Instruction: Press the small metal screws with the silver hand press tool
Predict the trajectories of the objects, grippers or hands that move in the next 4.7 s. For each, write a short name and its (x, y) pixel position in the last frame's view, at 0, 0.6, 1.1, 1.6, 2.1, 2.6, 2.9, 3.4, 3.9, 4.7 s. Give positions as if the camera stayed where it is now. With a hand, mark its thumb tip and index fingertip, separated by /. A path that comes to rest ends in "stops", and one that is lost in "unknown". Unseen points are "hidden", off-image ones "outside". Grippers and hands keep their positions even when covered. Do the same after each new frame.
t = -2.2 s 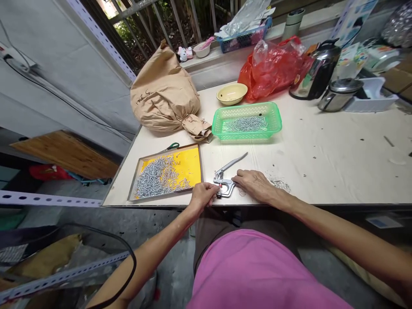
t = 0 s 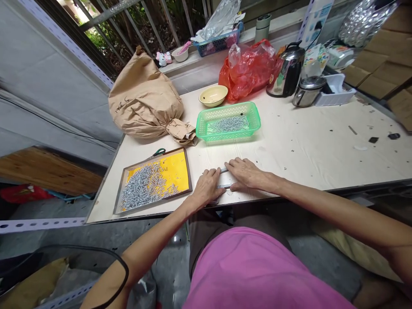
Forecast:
silver hand press tool: (222, 185) (227, 183) (210, 178) (214, 182) (211, 172) (212, 174) (210, 176) (214, 182) (214, 182) (219, 182)
left hand: (225, 188)/(223, 171) (227, 188)/(225, 184) (235, 186)/(236, 174) (243, 194)/(241, 179) (246, 207)/(246, 201) (160, 192)/(164, 189) (171, 191)/(170, 192) (167, 188)/(169, 187) (206, 185)/(206, 188) (214, 189)/(210, 196)
right hand: (231, 188)/(226, 170) (231, 185)/(232, 185) (233, 170)/(226, 163) (223, 162)/(225, 162) (207, 187)/(207, 189) (210, 190)/(208, 196) (209, 193)/(209, 198) (203, 165)/(198, 167) (225, 177)/(222, 173) (232, 180)/(229, 182)

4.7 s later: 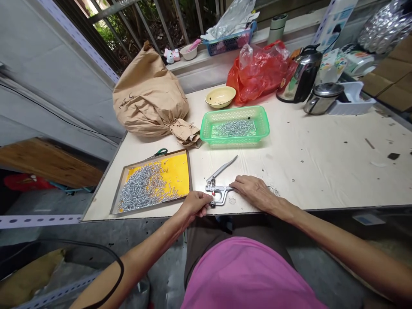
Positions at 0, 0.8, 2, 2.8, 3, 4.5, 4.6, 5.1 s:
silver hand press tool: (222, 189) (224, 191) (230, 184) (230, 178) (230, 178) (216, 192) (216, 192) (222, 191)
left hand: (216, 197)/(211, 203) (222, 201)/(212, 208) (235, 197)/(235, 180) (232, 179)/(230, 178) (232, 181)/(231, 174) (171, 187)/(168, 190) (169, 187)/(169, 189) (204, 194)/(205, 198)
right hand: (236, 188)/(232, 189) (237, 195)/(226, 166) (238, 193)/(232, 178) (236, 178)/(236, 177) (236, 180)/(235, 172) (217, 139)/(214, 134) (217, 157)/(214, 153) (236, 191)/(236, 194)

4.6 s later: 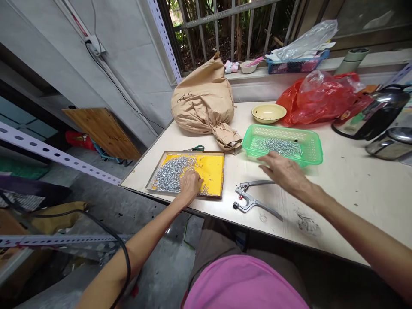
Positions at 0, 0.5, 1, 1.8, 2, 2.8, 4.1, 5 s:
silver hand press tool: (250, 200) (255, 200) (258, 201) (258, 203) (258, 203) (257, 205) (260, 205) (265, 203)
small metal screw: hidden (238, 197) (245, 203) (247, 207) (247, 208) (247, 210) (249, 212) hidden
left hand: (201, 179)/(199, 181) (237, 197)/(236, 201) (247, 203)/(242, 208) (253, 210)/(242, 212) (253, 212)/(242, 213) (253, 213)/(243, 215) (258, 216)/(245, 216) (264, 211)/(266, 192)
right hand: (262, 166)/(258, 161) (270, 206)/(268, 209) (273, 207)/(270, 209) (273, 208)/(268, 208) (272, 208)/(266, 208) (274, 181)/(267, 182) (270, 214)/(272, 191) (273, 213)/(273, 196)

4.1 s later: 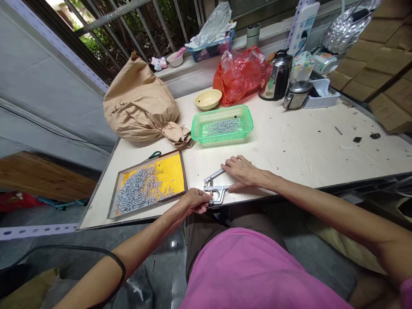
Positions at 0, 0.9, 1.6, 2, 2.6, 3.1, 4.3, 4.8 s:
silver hand press tool: (219, 187) (223, 183) (220, 180) (212, 188) (207, 184) (213, 194) (214, 189) (215, 189)
left hand: (218, 198)/(209, 203) (224, 190)/(222, 173) (223, 184)/(221, 173) (239, 199)/(239, 187) (153, 197)/(157, 195) (164, 193)/(165, 196) (210, 197)/(206, 204) (210, 198)/(204, 206)
right hand: (228, 191)/(225, 171) (231, 189)/(228, 174) (228, 181)/(225, 172) (222, 164)/(222, 164) (200, 201)/(202, 204) (205, 149)/(202, 144) (226, 189)/(225, 191) (225, 192)/(215, 172)

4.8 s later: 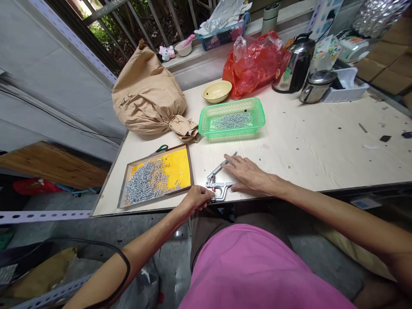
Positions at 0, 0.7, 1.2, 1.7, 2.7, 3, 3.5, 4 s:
silver hand press tool: (221, 185) (222, 184) (232, 180) (233, 174) (219, 183) (219, 176) (222, 188) (222, 187)
left hand: (216, 194)/(210, 201) (217, 191)/(214, 193) (232, 187)/(231, 168) (235, 178)/(232, 175) (254, 206)/(249, 191) (215, 211)/(220, 207) (175, 183)/(177, 187) (183, 184)/(185, 184)
right hand: (232, 188)/(222, 168) (233, 188)/(231, 174) (242, 188)/(238, 172) (237, 175)/(238, 176) (214, 190)/(216, 191) (212, 200)/(212, 201) (212, 131)/(208, 119) (235, 189)/(235, 190)

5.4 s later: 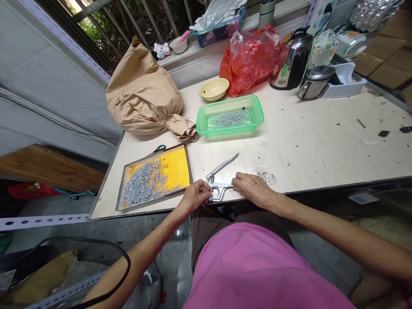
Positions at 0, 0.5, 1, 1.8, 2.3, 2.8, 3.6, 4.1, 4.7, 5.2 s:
silver hand press tool: (221, 185) (220, 185) (220, 185) (225, 182) (233, 176) (231, 173) (217, 186) (217, 187) (217, 187) (220, 185)
small metal screw: (211, 192) (211, 193) (211, 194) hidden hidden hidden hidden (195, 174) hidden hidden
left hand: (214, 194)/(209, 190) (215, 194)/(209, 190) (214, 195)/(209, 191) (227, 192)/(228, 174) (232, 185)/(232, 173) (231, 175)/(227, 173) (254, 217)/(251, 200) (168, 189)/(172, 189) (173, 186)/(175, 190) (212, 187)/(210, 191)
right hand: (236, 187)/(237, 188) (232, 191)/(224, 164) (232, 189)/(230, 174) (231, 185)/(228, 175) (238, 184)/(237, 173) (234, 172)/(237, 172) (215, 184)/(216, 185) (198, 173)/(199, 174) (226, 181)/(225, 180) (235, 187)/(236, 189)

